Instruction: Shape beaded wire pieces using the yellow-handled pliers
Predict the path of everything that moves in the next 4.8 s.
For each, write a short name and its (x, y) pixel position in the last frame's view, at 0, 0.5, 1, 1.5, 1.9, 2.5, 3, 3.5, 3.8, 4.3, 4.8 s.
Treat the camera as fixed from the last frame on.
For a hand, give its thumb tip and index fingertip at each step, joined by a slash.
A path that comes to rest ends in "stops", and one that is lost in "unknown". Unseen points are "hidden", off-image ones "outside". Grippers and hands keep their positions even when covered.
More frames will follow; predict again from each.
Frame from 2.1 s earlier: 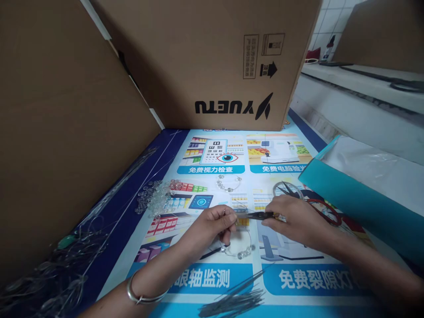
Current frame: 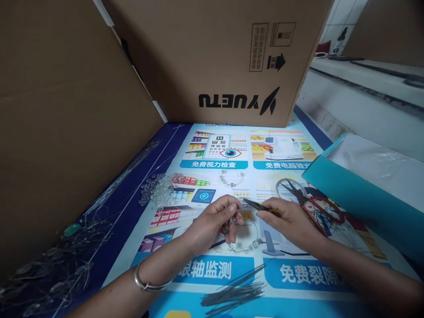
yellow-handled pliers: (263, 208) (262, 211) (262, 216) (262, 218) (261, 219) (261, 219) stops
left hand: (236, 204)/(241, 208) (238, 207)/(237, 212) (235, 203)/(235, 208) (238, 207)/(238, 211) (238, 206)/(239, 212) (240, 208)/(239, 212) (240, 208)/(239, 214) stops
right hand: (261, 212)/(264, 218) (261, 216)/(263, 218) (260, 223)/(262, 219) (261, 223)/(266, 221) (261, 224)/(267, 223) (261, 222)/(266, 221) (261, 223)/(266, 221) stops

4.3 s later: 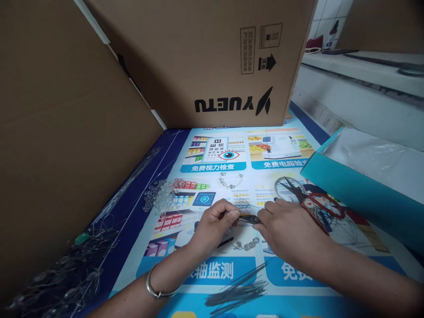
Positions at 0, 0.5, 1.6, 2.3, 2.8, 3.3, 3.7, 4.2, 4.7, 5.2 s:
beaded wire loop: (244, 235) (245, 235) (245, 235) (245, 234) (245, 231) (238, 227) (238, 226) (241, 227) (240, 224) (241, 223)

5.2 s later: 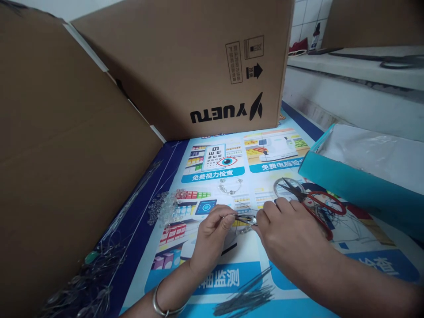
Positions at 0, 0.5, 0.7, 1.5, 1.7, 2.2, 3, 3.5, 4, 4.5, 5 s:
yellow-handled pliers: (254, 221) (254, 222) (254, 222) (255, 222) (256, 221) (256, 221) (254, 221) (255, 224) (255, 224) (255, 225) (264, 228)
left hand: (232, 217)/(237, 216) (232, 216)/(236, 217) (232, 216)/(237, 217) (233, 216)/(237, 215) (232, 215)/(232, 213) (230, 213)/(230, 213) (230, 217)/(230, 217) (231, 223)/(233, 221) (232, 224)/(233, 222) (232, 223)/(232, 222) (228, 218)/(227, 218)
right hand: (261, 223)/(263, 221) (260, 224)/(262, 223) (257, 225)/(262, 223) (257, 227)/(263, 225) (260, 226)/(266, 224) (260, 224)/(266, 224) (258, 225)/(264, 224) (260, 228)/(264, 227) (261, 229)/(266, 229) (260, 230)/(266, 229) (268, 230)/(276, 230)

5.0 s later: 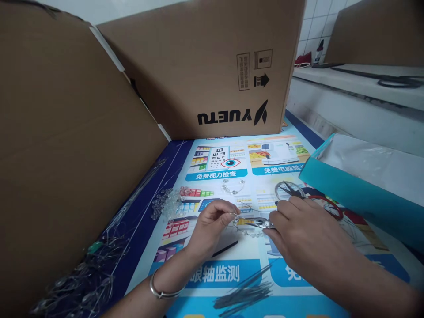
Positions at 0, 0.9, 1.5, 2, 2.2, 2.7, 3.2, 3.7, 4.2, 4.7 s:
yellow-handled pliers: (266, 225) (267, 224) (265, 224) (262, 225) (261, 224) (259, 225) stops
left hand: (233, 214)/(231, 214) (233, 217)/(231, 217) (235, 218)/(235, 218) (236, 220)/(238, 219) (236, 220)/(238, 218) (236, 221)/(238, 221) stops
right hand: (270, 227)/(277, 228) (270, 226)/(278, 228) (268, 227)/(275, 225) (267, 229)/(272, 227) (265, 228)/(270, 227) (264, 229)/(268, 229) stops

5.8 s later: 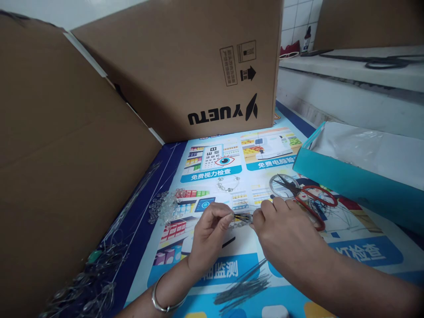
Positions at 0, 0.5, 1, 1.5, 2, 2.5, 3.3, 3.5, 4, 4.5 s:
yellow-handled pliers: (252, 219) (251, 218) (251, 220) (251, 219) (260, 218) (263, 204) (264, 201) (261, 203) (255, 208) (254, 210)
beaded wire loop: (238, 222) (238, 224) (239, 225) (239, 225) (242, 224) (235, 215) (239, 223) (243, 230) (248, 242) (247, 239)
left hand: (230, 218)/(230, 218) (230, 219)/(230, 218) (230, 219)/(230, 218) (229, 219)/(230, 218) (229, 215)/(228, 215) (217, 204)/(216, 205) (220, 203)/(220, 208) (230, 208)/(229, 213) (240, 213)/(239, 220) (240, 214)/(240, 218)
right hand: (268, 224)/(262, 223) (267, 224)/(262, 222) (266, 226)/(263, 225) (268, 226)/(261, 226) (267, 222)/(268, 221) (256, 218)/(263, 209) (255, 213)/(257, 208) (253, 217)/(255, 209) (246, 223)/(247, 215) (248, 220)/(250, 221)

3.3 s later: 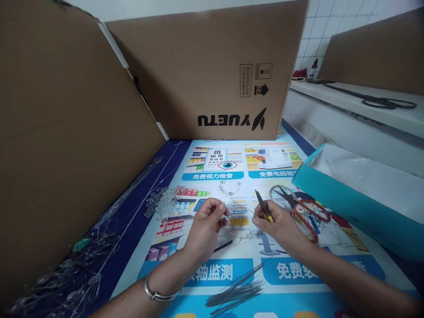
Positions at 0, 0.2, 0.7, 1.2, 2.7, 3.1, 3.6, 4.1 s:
yellow-handled pliers: (265, 208) (263, 210) (257, 214) (256, 215) (254, 223) (261, 223) stops
beaded wire loop: (240, 226) (243, 233) (248, 245) (247, 242) (242, 239) (239, 233) (242, 233) (243, 233)
left hand: (224, 204)/(223, 210) (233, 210)/(231, 215) (243, 217)/(240, 223) (243, 217)/(241, 222) (235, 214)/(236, 218) (230, 211)/(232, 216) (231, 216)/(234, 218) (231, 219)/(236, 218)
right hand: (256, 218)/(258, 214) (253, 222)/(255, 215) (248, 227)/(248, 219) (250, 225)/(251, 225) (251, 232)/(250, 234) (260, 227)/(258, 224) (262, 229)/(261, 226) (264, 228)/(261, 225)

